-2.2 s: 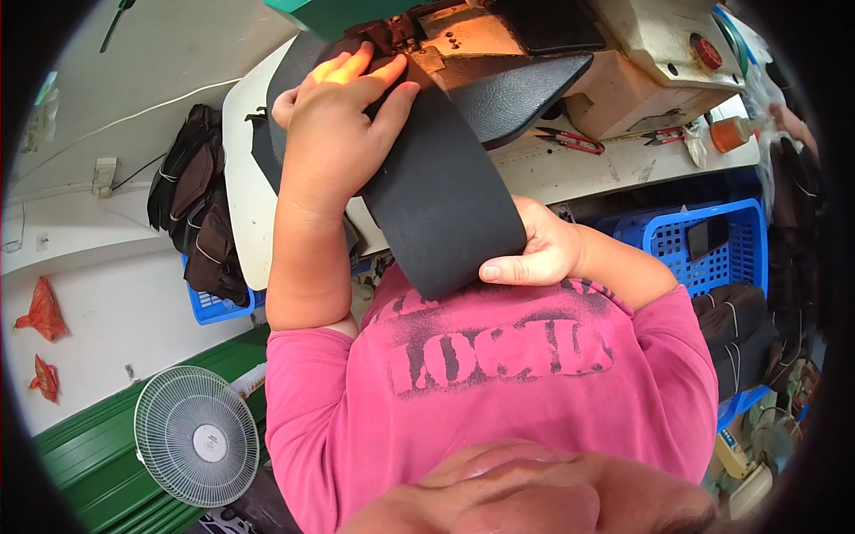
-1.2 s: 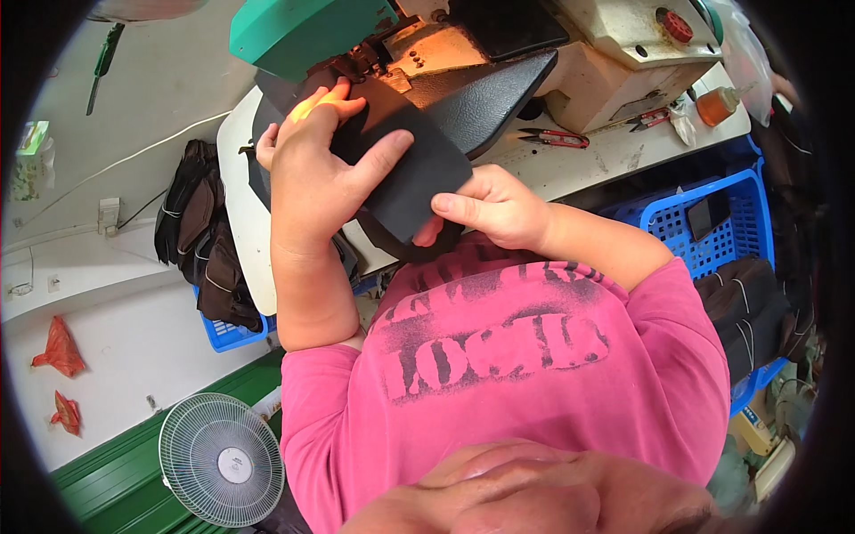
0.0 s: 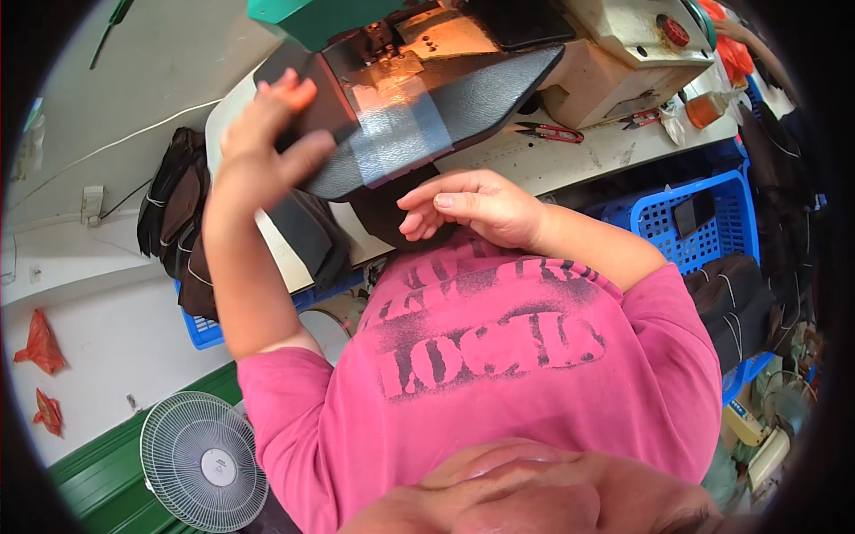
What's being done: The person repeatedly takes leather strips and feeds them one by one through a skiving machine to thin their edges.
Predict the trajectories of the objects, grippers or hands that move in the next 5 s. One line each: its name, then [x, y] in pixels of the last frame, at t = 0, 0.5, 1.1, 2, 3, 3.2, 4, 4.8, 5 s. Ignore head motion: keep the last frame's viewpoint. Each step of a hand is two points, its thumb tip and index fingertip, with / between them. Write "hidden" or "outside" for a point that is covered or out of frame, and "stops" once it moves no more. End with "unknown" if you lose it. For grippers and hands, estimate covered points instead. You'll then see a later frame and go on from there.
black leather strip: [307, 87] [267, 239] [268, 213] [245, 179] stops
black leather strip: [383, 210] [383, 210] [383, 210] [384, 198] [382, 214] [396, 211] [408, 198] [419, 184] [422, 177]
left hand: [325, 151]/[306, 95] [240, 246]/[315, 214] [246, 175]/[225, 178] [418, 247]/[407, 216] [339, 112]/[358, 93] [371, 113]/[367, 79] [379, 100]/[362, 75] [394, 98]/[359, 83] [388, 99]/[358, 76]
right hand: [433, 204]/[400, 210] [348, 308]/[337, 307] [333, 257]/[322, 224] [437, 225]/[434, 213] [446, 277]/[433, 273] [454, 269]/[419, 259] [461, 250]/[429, 241] [478, 239]/[448, 238] [481, 229]/[451, 229]

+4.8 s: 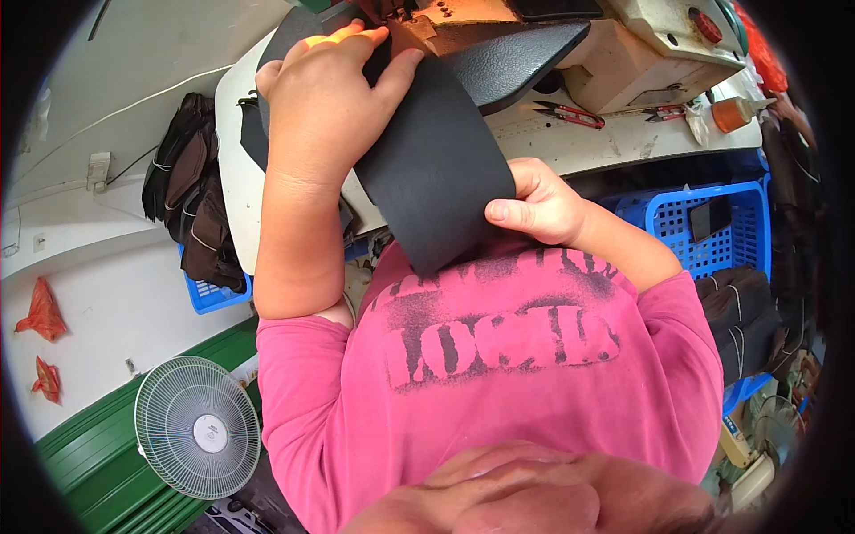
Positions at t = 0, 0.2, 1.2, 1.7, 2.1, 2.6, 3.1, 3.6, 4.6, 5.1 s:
black leather strip: [427, 150] [431, 143] [405, 78] [360, 50] [323, 23] [344, 147] [263, 218] [304, 170] [251, 140] [251, 140]
black leather strip: hidden hidden hidden [397, 171] [397, 171] [397, 171] [397, 171] [397, 171] [399, 221] [376, 189]
left hand: [409, 61]/[374, 45] [403, 62]/[374, 38] [421, 116]/[377, 61] [375, 68]/[341, 27] [340, 25]/[317, 13] [381, 248]/[339, 178] [211, 182]/[229, 150] [270, 139]/[239, 144] [393, 264]/[402, 265] [343, 52]/[365, 33]
right hand: [486, 214]/[454, 211] [490, 204]/[459, 201] [472, 153]/[443, 168] [473, 166]/[446, 176] [470, 171]/[444, 178] [401, 195]/[368, 177] [333, 268]/[303, 243] [351, 234]/[345, 222] [439, 186]/[402, 165] [434, 253]/[424, 260]

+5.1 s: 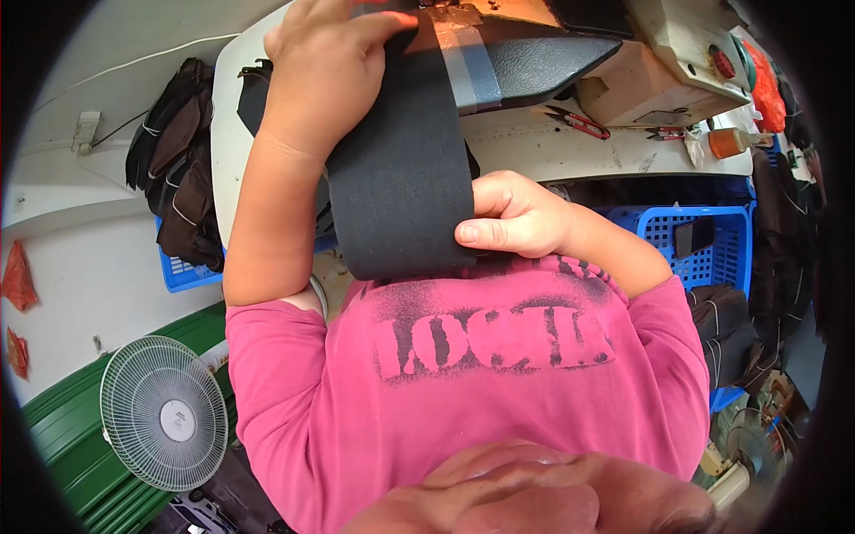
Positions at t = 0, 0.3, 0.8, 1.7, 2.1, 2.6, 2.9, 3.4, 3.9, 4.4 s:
black leather strip: [401, 163] [428, 148] [441, 143] [463, 111] [459, 81] [429, 40] [392, 15] [344, 4] [318, 155] [270, 164]
left hand: [389, 21]/[413, 9] [423, 52]/[424, 25] [436, 44]/[425, 15] [433, 53]/[431, 22] [439, 64]/[430, 28] [425, 71]/[394, 17] [406, 40]/[377, 2] [356, 14]/outside [255, 161]/[320, 147] [227, 110]/[227, 105]
right hand: [453, 235]/[437, 243] [480, 220]/[449, 221] [497, 208]/[464, 205] [511, 180]/[473, 168] [505, 152]/[469, 150] [479, 146]/[444, 155] [480, 152]/[449, 157] [475, 163]/[440, 165] [367, 233]/[341, 227] [331, 205]/[315, 150]

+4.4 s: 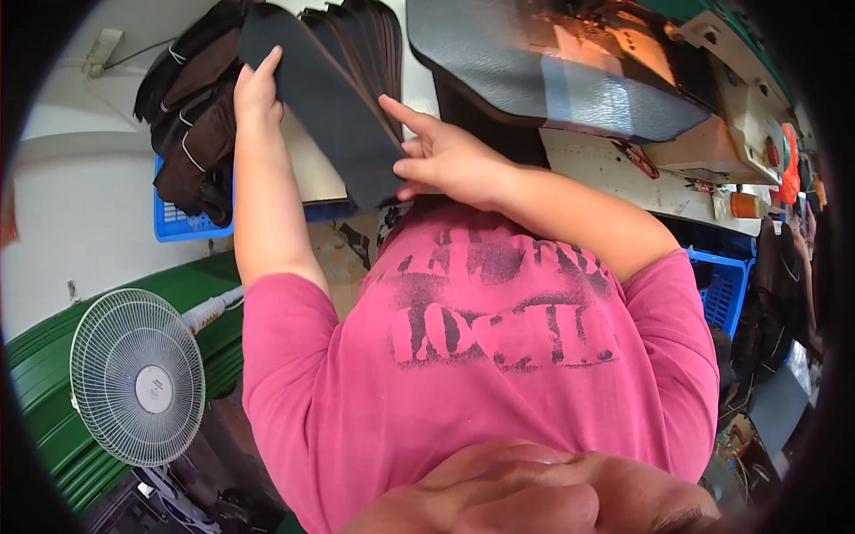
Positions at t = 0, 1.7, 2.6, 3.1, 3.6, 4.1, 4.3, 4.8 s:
black leather strip: [329, 113] [357, 45] stops
black leather strip: [492, 133] [489, 133] [551, 128] [572, 157] [576, 147] [592, 137] [592, 129] [594, 103]
left hand: [280, 46]/[278, 42] [490, 189]/[493, 169] [530, 72]/[559, 56] [558, 51]/[570, 31] [562, 47]/[555, 24] [564, 53]/[552, 18] [562, 51]/[552, 20] [561, 54]/[547, 23]
right hand: [398, 174]/[385, 112] [523, 191]/[516, 170] [527, 225]/[514, 208] [559, 246]/[533, 239] [573, 233]/[540, 219] [595, 224]/[565, 206] [594, 221]/[563, 200] [600, 187]/[571, 172]

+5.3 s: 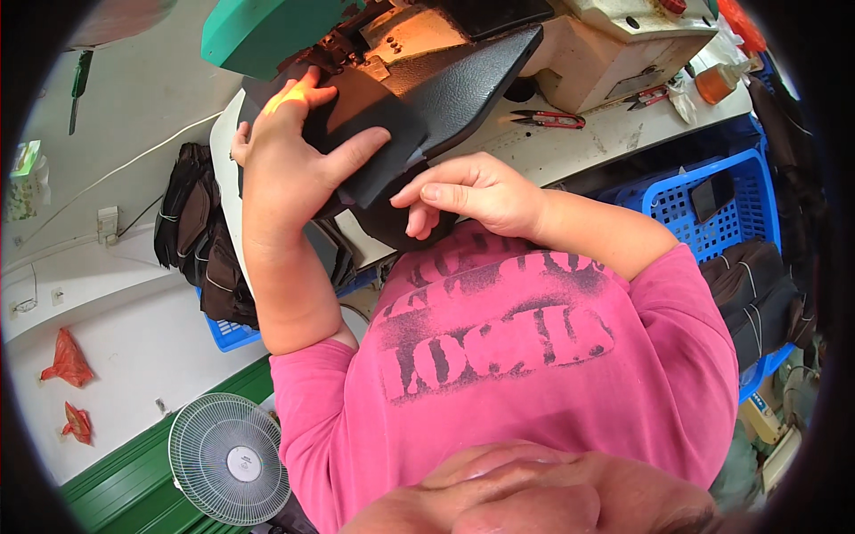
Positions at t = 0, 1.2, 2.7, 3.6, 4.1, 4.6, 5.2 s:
black leather strip: [350, 107] [316, 211] [245, 197] stops
black leather strip: [387, 224] [387, 224] [387, 224] [385, 228] [324, 348] [314, 247] [375, 230]
left hand: [373, 135]/[324, 96] [348, 282]/[307, 231] [376, 229]/[369, 216] [373, 236]/[377, 229] [344, 469]/[310, 463] [293, 120]/[301, 103] [355, 116]/[340, 83]
right hand: [423, 192]/[396, 206] [379, 248]/[347, 235] [453, 227]/[440, 210] [419, 223]/[389, 194] [390, 228]/[360, 197] [397, 315]/[420, 295] [451, 319]/[457, 308]

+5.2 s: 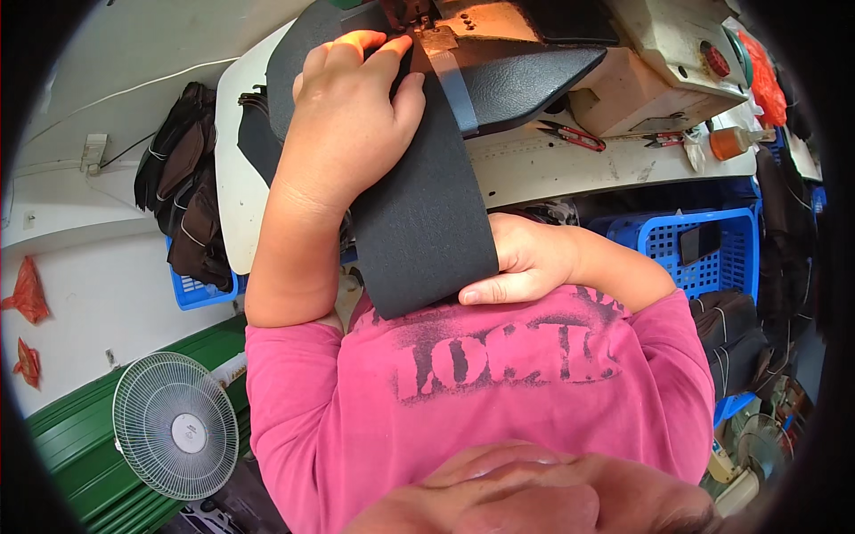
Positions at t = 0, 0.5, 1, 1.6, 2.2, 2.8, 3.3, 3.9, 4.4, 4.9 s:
black leather strip: [421, 187] [434, 179] [441, 152] [427, 112] [378, 59] [306, 24] [335, 172] [270, 177] [286, 182] [286, 182]
left hand: [408, 77]/[401, 42] [420, 70]/[406, 36] [412, 71]/[403, 41] [416, 80]/[400, 48] [402, 86]/[364, 33] [342, 33]/[327, 17] [282, 228]/[288, 187] [228, 140]/[222, 132] [245, 151]/[236, 148] [424, 231]/[421, 198]
right hand: [461, 302]/[465, 293] [470, 295]/[463, 287] [488, 251]/[469, 247] [481, 172]/[442, 182] [468, 176]/[440, 189] [461, 188]/[435, 193] [366, 236]/[339, 221] [332, 229]/[317, 186] [420, 215]/[403, 194] [457, 220]/[445, 197]

